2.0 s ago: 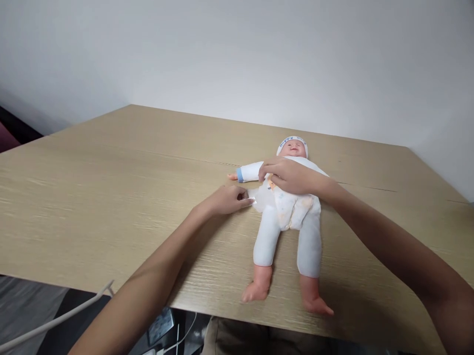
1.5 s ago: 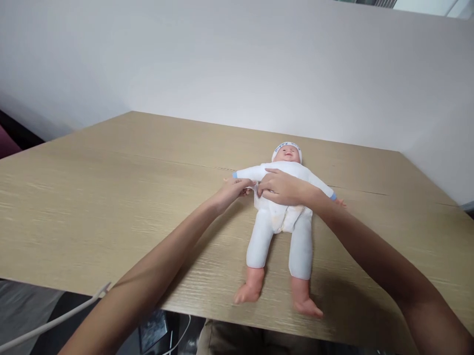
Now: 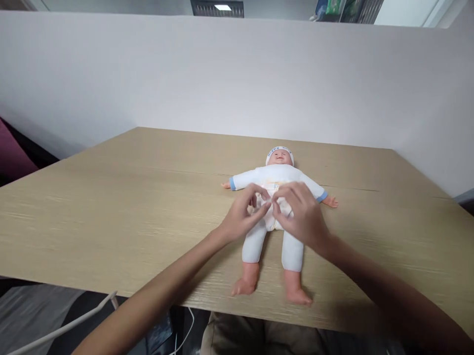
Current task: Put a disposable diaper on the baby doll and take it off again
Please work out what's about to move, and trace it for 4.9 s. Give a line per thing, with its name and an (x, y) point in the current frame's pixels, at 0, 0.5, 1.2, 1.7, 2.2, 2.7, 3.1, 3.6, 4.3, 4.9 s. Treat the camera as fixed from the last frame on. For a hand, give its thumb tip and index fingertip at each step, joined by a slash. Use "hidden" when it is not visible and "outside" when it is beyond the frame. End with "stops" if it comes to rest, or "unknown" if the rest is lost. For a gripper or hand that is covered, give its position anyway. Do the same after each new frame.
left hand: (270, 204)/(267, 202) (273, 229)/(259, 228) (272, 226)/(265, 229) (265, 226)/(252, 215) (272, 223)/(269, 219) (273, 224)/(271, 220) (271, 221)/(272, 219) (270, 214)/(266, 218) (274, 221)/(267, 220) (275, 227)/(269, 219)
right hand: (278, 205)/(270, 207) (285, 233)/(286, 228) (280, 236)/(280, 227) (287, 227)/(298, 219) (285, 226)/(290, 225) (284, 224)/(290, 231) (283, 223)/(285, 225) (284, 221)/(288, 227) (283, 223)/(288, 229) (280, 228)/(287, 228)

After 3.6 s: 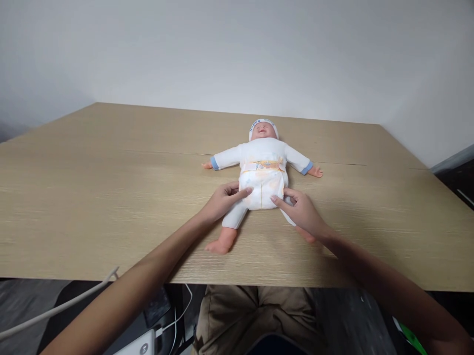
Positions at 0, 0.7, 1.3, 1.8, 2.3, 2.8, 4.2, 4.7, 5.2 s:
left hand: (255, 190)/(253, 196) (260, 198)/(254, 198) (261, 204)/(255, 197) (259, 207)/(253, 197) (258, 202)/(253, 198) (257, 210)/(256, 193) (241, 193)/(241, 192) (235, 168)/(229, 152) (234, 165)/(229, 157)
right hand: (271, 197)/(275, 204) (269, 200)/(276, 206) (267, 205)/(274, 205) (269, 206)/(272, 204) (270, 203)/(272, 202) (269, 209)/(275, 205) (280, 207)/(282, 200) (295, 168)/(298, 154) (292, 169)/(295, 157)

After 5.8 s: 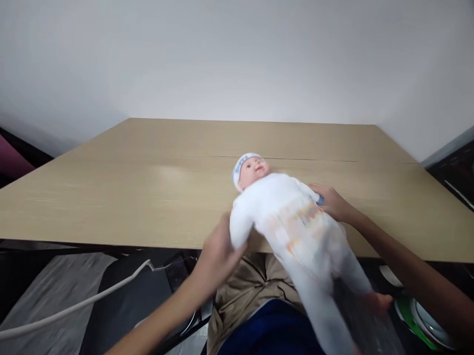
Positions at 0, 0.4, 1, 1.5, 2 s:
baby doll in white clothes: (293, 222) outside (297, 317) (302, 318) (302, 318)
white disposable diaper: (307, 237) outside (317, 329) (324, 337) (323, 332)
left hand: (244, 241)/(240, 222) outside outside/(240, 337) outside/(300, 320) (311, 332)/(313, 308)
right hand: (302, 204)/(301, 202) (332, 312)/(311, 291) (314, 291)/(303, 274) (317, 295)/(308, 287) (317, 291)/(319, 298)

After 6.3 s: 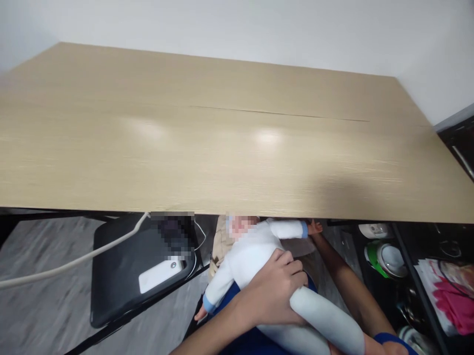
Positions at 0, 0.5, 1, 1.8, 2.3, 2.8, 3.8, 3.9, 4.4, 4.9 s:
baby doll in white clothes: (268, 274) (271, 279) (273, 276) outside (292, 239) (283, 222) (270, 127) (269, 121) (268, 109) (266, 106)
left hand: (313, 329)/(301, 294) (314, 325)/(301, 297) (268, 295)/(269, 275) (215, 330)/(227, 284) (245, 219)/(245, 199) (241, 199)/(223, 192) (242, 118)/(228, 110) (242, 111)/(229, 104) (238, 103)/(226, 94) (225, 107)/(217, 96)

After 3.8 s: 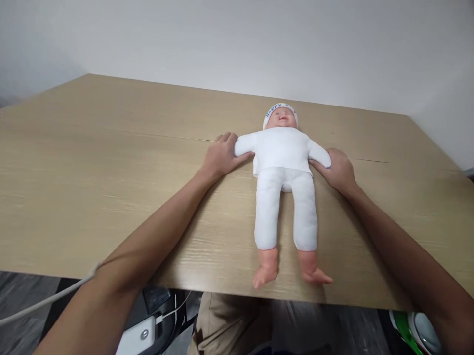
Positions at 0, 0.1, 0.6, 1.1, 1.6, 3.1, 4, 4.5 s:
baby doll in white clothes: (283, 166) (282, 159) (281, 146) (280, 142) (279, 142) (285, 142) stops
white disposable diaper: hidden hidden hidden hidden hidden (296, 305) (291, 313) outside
left hand: (252, 154)/(238, 145) (253, 147)/(239, 138) (249, 138)/(238, 128) (235, 141)/(228, 130) (229, 143)/(227, 128) (223, 168)/(214, 158) (292, 303)/(290, 298) outside
right hand: (310, 161)/(319, 159) (308, 155)/(317, 153) (309, 146)/(315, 141) (316, 150)/(317, 139) (319, 153)/(319, 140) (323, 175)/(332, 162) (306, 305)/(301, 299) outside

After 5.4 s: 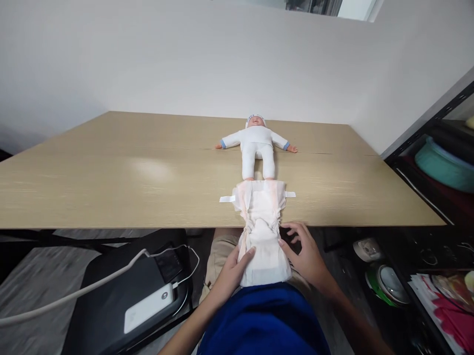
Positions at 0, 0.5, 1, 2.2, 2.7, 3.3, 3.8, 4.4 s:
baby doll in white clothes: (257, 144) (257, 144) (257, 144) (255, 134) (260, 130) (259, 131) (254, 137) (253, 144)
white disposable diaper: (261, 232) (261, 233) (259, 224) (260, 216) (256, 181) (255, 172) (254, 171) (253, 167)
left hand: (257, 247)/(257, 239) (254, 257)/(253, 244) (235, 187)/(250, 179) (268, 148)/(269, 139) (265, 134)/(264, 126) (265, 133)/(263, 126) (266, 144)/(265, 136) (264, 163)/(267, 153)
right hand: (281, 240)/(281, 229) (248, 209)/(250, 190) (248, 220)/(247, 201) (246, 193)/(246, 179) (244, 162)/(245, 150) (260, 161)/(257, 156) (263, 172)/(256, 166) (265, 169)/(272, 151)

